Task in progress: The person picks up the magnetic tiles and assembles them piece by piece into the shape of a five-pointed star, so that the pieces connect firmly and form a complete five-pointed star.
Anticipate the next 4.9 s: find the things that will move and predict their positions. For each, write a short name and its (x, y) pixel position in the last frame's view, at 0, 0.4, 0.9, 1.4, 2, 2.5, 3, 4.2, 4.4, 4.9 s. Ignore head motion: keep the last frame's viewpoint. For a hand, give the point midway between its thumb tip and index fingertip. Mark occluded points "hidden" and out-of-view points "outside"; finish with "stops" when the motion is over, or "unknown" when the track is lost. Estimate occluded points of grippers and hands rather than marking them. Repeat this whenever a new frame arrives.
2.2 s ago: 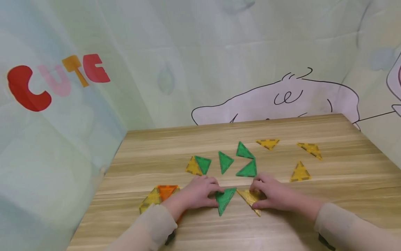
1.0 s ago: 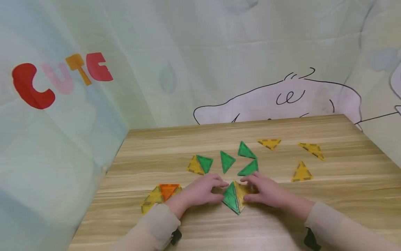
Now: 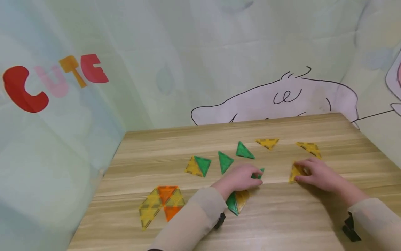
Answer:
green triangular magnetic tile: (258, 174) (260, 175) (262, 173) (266, 172) (256, 176) (261, 177) stops
yellow triangular magnetic tile: (296, 172) (290, 173) (289, 173) (288, 173) (278, 174) (270, 173) stops
green triangular magnetic tile: (243, 151) (243, 151) (243, 151) (243, 151) (243, 151) (243, 151) (243, 151) (243, 149) (241, 149) (237, 146)
yellow triangular magnetic tile: (268, 142) (268, 142) (268, 142) (268, 142) (268, 142) (268, 142) (268, 142) (250, 147) (249, 146) (244, 143)
left hand: (254, 177) (248, 174) (252, 171) (255, 170) (245, 172) (249, 168) (235, 152) (233, 152) (232, 151) (228, 149)
right hand: (285, 170) (278, 171) (278, 171) (278, 171) (267, 171) (261, 170) (268, 148) (242, 146) (240, 146) (233, 142)

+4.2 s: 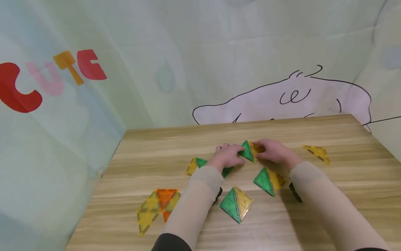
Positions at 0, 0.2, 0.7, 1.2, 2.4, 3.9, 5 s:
green triangular magnetic tile: (247, 151) (245, 151) (241, 148) (236, 145) stops
yellow triangular magnetic tile: (255, 149) (253, 148) (248, 145) stops
green triangular magnetic tile: (227, 171) (227, 171) (227, 171) (227, 165) (249, 166) (270, 149) (274, 154)
yellow triangular magnetic tile: (319, 152) (319, 152) (319, 152) (319, 152) (303, 154) (293, 159) (282, 154)
left hand: (237, 154) (235, 153) (231, 151) (225, 157) (235, 164) (255, 155) (260, 157)
right hand: (246, 148) (243, 147) (237, 144) (273, 145) (294, 156) (284, 159) (273, 154)

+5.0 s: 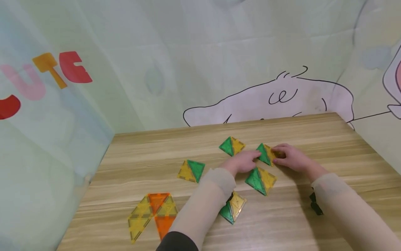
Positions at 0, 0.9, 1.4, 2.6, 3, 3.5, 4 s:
green triangular magnetic tile: (227, 212) (227, 212) (227, 212) (227, 212) (223, 209) (220, 201) (218, 184)
yellow triangular magnetic tile: (237, 204) (237, 204) (237, 204) (237, 204) (235, 202) (232, 194) (230, 179)
orange and yellow five-tile assembly: (154, 214) (154, 214) (154, 214) (154, 214) (154, 214) (146, 233) (146, 236)
left hand: (251, 157) (251, 155) (247, 157) (198, 176) (178, 183) (156, 194) (154, 201)
right hand: (263, 154) (263, 153) (262, 158) (228, 183) (219, 201) (216, 193) (215, 179)

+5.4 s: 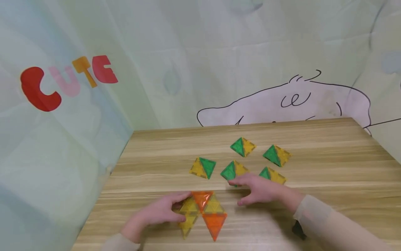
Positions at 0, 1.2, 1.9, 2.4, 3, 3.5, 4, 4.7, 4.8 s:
orange and yellow five-tile assembly: (202, 213) (225, 212) (225, 211) (224, 208) (224, 208) (224, 209) (225, 203) (223, 199) (222, 199)
left hand: (183, 203) (198, 205) (201, 205) (201, 201) (201, 201) (201, 196) (200, 193) (203, 193) (204, 194)
right hand: (225, 191) (236, 206) (234, 208) (233, 204) (233, 200) (233, 195) (236, 191) (232, 189) (231, 190)

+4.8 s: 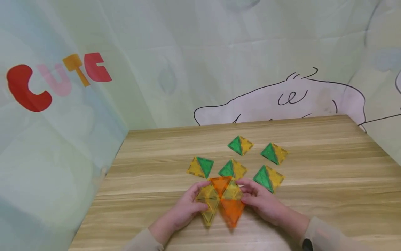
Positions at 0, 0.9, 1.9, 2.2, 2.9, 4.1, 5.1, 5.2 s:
right hand: (229, 189) (225, 190) (220, 196) (222, 195) (225, 191) (224, 191) (219, 196) (219, 197)

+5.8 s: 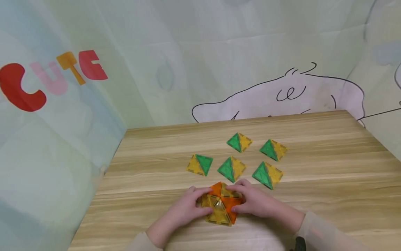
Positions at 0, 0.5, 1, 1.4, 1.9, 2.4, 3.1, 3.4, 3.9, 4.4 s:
joined yellow and green tile pair: (200, 165) (200, 165) (200, 165) (200, 165) (200, 165) (199, 165) (200, 165) (202, 165) (204, 166) (205, 172)
left hand: (206, 198) (203, 199) (204, 199) (201, 193) (186, 170) (188, 165) (188, 166) (190, 166) (192, 161) (190, 165)
right hand: (220, 196) (218, 196) (219, 197) (219, 192) (210, 165) (203, 161) (200, 162) (201, 162) (202, 158) (202, 162)

